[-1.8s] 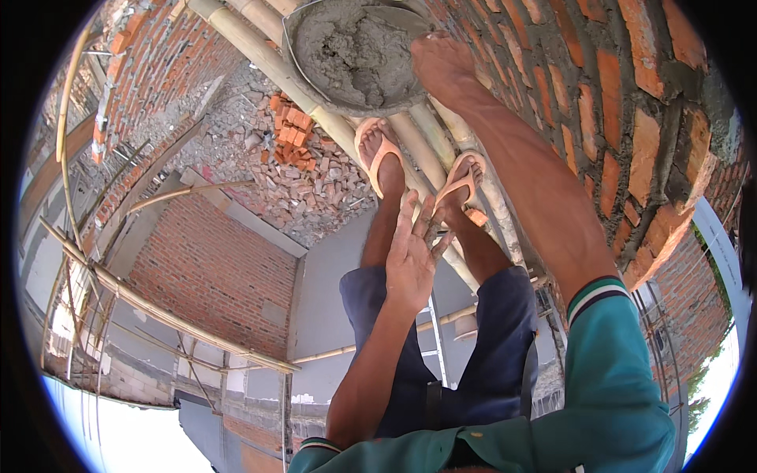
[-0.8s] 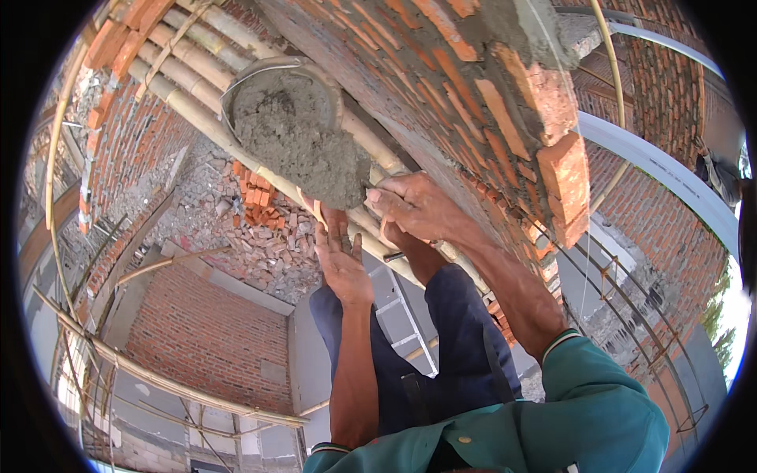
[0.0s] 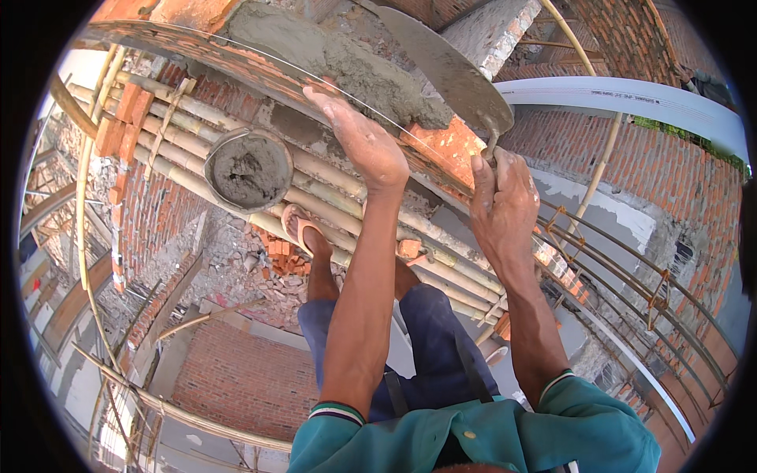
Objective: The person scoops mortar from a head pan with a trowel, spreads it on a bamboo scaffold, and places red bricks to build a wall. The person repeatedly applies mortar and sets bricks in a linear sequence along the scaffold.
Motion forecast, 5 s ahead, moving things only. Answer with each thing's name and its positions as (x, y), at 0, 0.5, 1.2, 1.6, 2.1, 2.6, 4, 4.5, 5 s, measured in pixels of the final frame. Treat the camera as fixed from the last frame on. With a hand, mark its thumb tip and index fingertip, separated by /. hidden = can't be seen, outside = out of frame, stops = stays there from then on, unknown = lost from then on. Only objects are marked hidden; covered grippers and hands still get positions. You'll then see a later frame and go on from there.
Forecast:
steel trowel with wooden handle: (455, 80) (481, 114) (495, 129) (510, 125) (448, 192) (422, 169) (274, 161) (263, 185) (258, 187)
left hand: (333, 114)/(310, 88) (378, 148)/(367, 121) (394, 145)/(382, 125) (382, 150)/(364, 124) (288, 291)/(300, 256) (289, 317)/(310, 289) (265, 317)/(289, 283) unknown
right hand: (476, 160)/(491, 159) (536, 173)/(541, 151) (556, 170)/(559, 152) (560, 174)/(569, 154) (448, 234)/(467, 234) (421, 229)/(432, 230) (287, 184)/(293, 179) (279, 197)/(291, 195) (277, 202)/(288, 200)

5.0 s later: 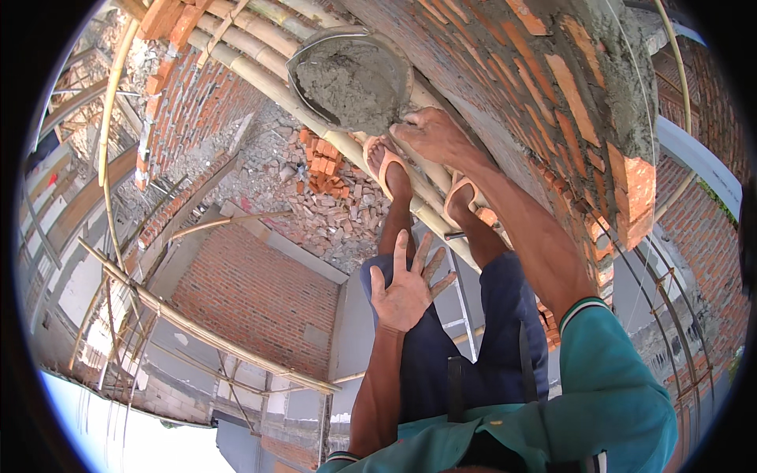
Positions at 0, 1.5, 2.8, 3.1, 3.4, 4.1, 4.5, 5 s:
steel trowel with wooden handle: (369, 104) (641, 118) (672, 219) (558, 175) (587, 168) (436, 87) (380, 96) (361, 93)
left hand: (367, 267)/(402, 231) (368, 239)/(401, 213) (363, 222)/(396, 204) (376, 228)/(404, 212) (382, 233)/(410, 216) (381, 250)/(404, 224) unknown
right hand: (393, 131)/(401, 131) (674, 185)/(667, 205) (685, 273)/(680, 287) (546, 231)/(546, 235) (571, 211)/(558, 214) (449, 141)/(452, 122) (411, 126)/(416, 111) (369, 113)/(385, 125)

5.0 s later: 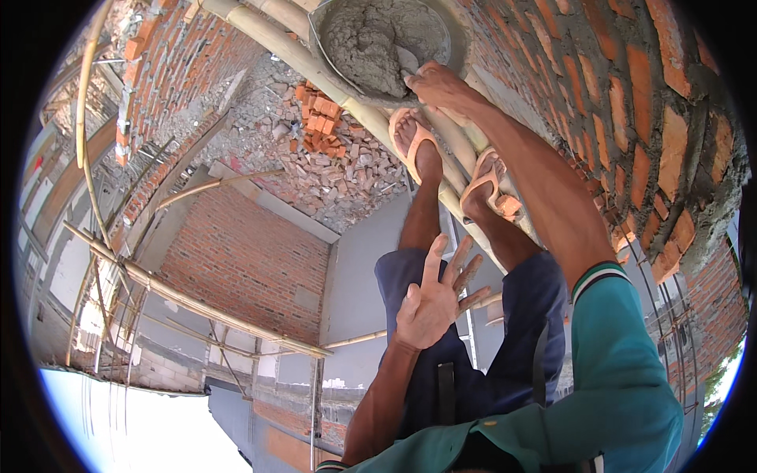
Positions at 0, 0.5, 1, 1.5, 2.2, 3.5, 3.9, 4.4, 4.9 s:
steel trowel with wooden handle: (400, 59) (401, 75) (493, 125) (681, 299) (683, 283) (629, 298) (623, 204) (612, 187) (630, 225)
left hand: (408, 284)/(442, 232) (425, 289)/(450, 237) (432, 271)/(455, 230) (436, 255)/(469, 226) (444, 303)/(464, 232) (421, 184)/(434, 163) (429, 172)/(432, 157) (417, 170)/(426, 159) (439, 161)/(441, 157)
right hand: (409, 85)/(425, 101) (427, 92)/(440, 104) (527, 188)/(522, 190) (661, 334)/(663, 334) (651, 323)/(657, 319) (603, 342)/(577, 343) (598, 233)/(579, 201) (586, 217)/(573, 201) (595, 280)/(564, 264)

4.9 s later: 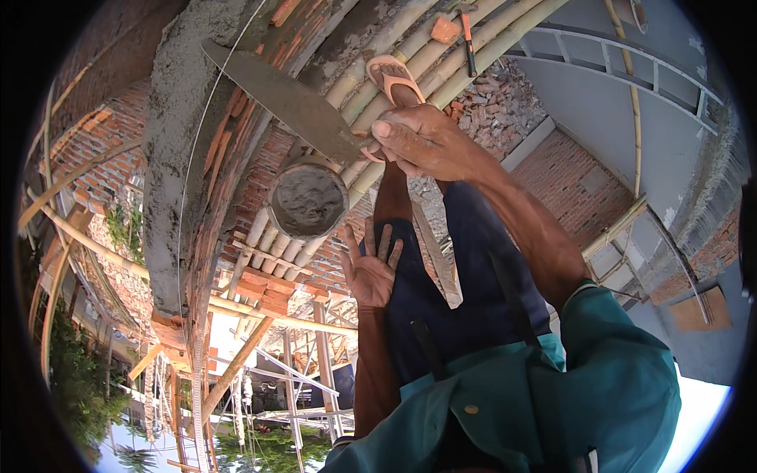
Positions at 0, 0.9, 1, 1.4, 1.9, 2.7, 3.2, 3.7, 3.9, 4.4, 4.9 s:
steel trowel with wooden handle: (296, 106) (318, 100) (318, 91) (300, 68) outside (241, 232) (314, 180) (328, 145) (344, 120) (360, 103) (339, 130)
left hand: (337, 252)/(347, 223) (336, 246)/(348, 218) (337, 247)/(349, 218) (341, 255)/(352, 227) (355, 246)/(361, 217) (348, 284)/(339, 254) (376, 360)/(369, 343) (304, 318)/(315, 305) (289, 317)/(300, 306) (285, 311)/(286, 300) (284, 291)/(287, 292)
right hand: (381, 129)/(385, 157) (373, 125)/(379, 134) (358, 116)/(363, 121) (318, 93)/(321, 93) (512, 65)/(515, 26) (283, 259)/(221, 256) (330, 171)/(319, 164) (335, 144)/(324, 140) (345, 131)/(338, 118) (359, 127)/(352, 99) (339, 157)/(333, 133)

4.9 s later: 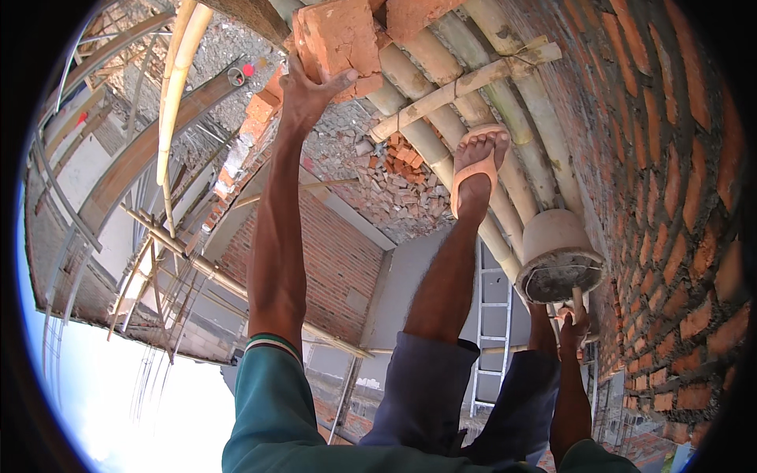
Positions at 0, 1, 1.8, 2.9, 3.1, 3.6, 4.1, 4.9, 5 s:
cracked red brick: (337, 41) (505, 201) (669, 412) (670, 409) (672, 406) (659, 426) stops
plain red brick: (328, 52) (347, 75) (504, 450) (523, 441) (518, 443) (516, 440) (584, 456) (652, 406) (653, 402)
red brick with dark end: hidden (365, 37) (519, 422) (539, 417) (534, 419) (533, 416) (584, 401) (550, 402) (554, 403)
left hand: (351, 74)/(313, 51) (338, 85)/(338, 81) (476, 453)/(498, 428) (497, 441)/(522, 419) (495, 441)/(521, 418) (490, 442)/(518, 417) (558, 430)/(579, 400) (536, 418)/(545, 389) (540, 419)/(549, 390)
right hand: (570, 308)/(582, 304) (493, 240)/(515, 179) (640, 428)/(682, 409) (668, 411)/(689, 407) (670, 408)/(690, 404) (638, 447)/(661, 441) (563, 456)/(604, 445) (636, 414)/(670, 400) (634, 413)/(668, 393)

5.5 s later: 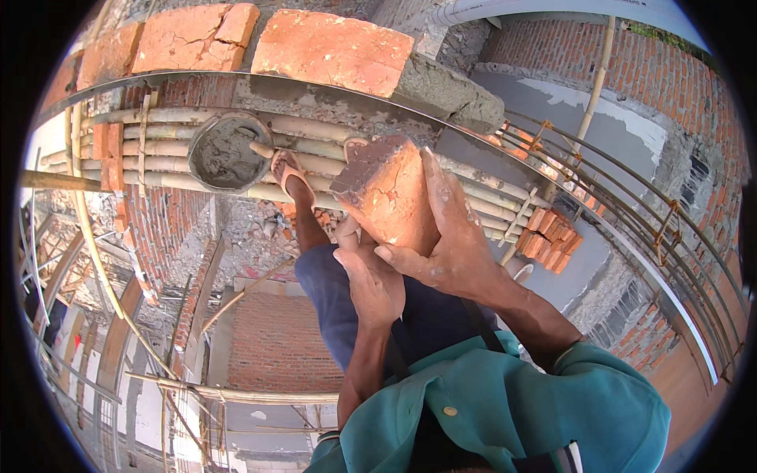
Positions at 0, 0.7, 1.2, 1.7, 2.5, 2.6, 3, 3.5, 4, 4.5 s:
steel trowel with wooden handle: (244, 141) (244, 141) (244, 141) (244, 141) (244, 141) (244, 141) (244, 141) (244, 141) (244, 141) (231, 169)
red brick with dark end: (388, 199) (441, 91) (469, 106) (479, 104) stops
left hand: (333, 253)/(353, 197) (395, 91)/(367, 43) (432, 112)/(476, 64) (451, 124)/(487, 74) (447, 129)/(493, 80) (448, 131)/(498, 82) (456, 107)/(481, 49) (440, 89)/(459, 51) (259, 163)/(254, 171) (255, 205)/(267, 211)
right hand: (382, 260)/(420, 158) (447, 117)/(453, 55) (398, 246)/(426, 206) (368, 252)/(408, 222) (372, 249)/(409, 221) (373, 249)/(410, 220) (376, 253)/(408, 222) (378, 256)/(409, 223) (389, 267)/(413, 227) (316, 238)/(327, 211)

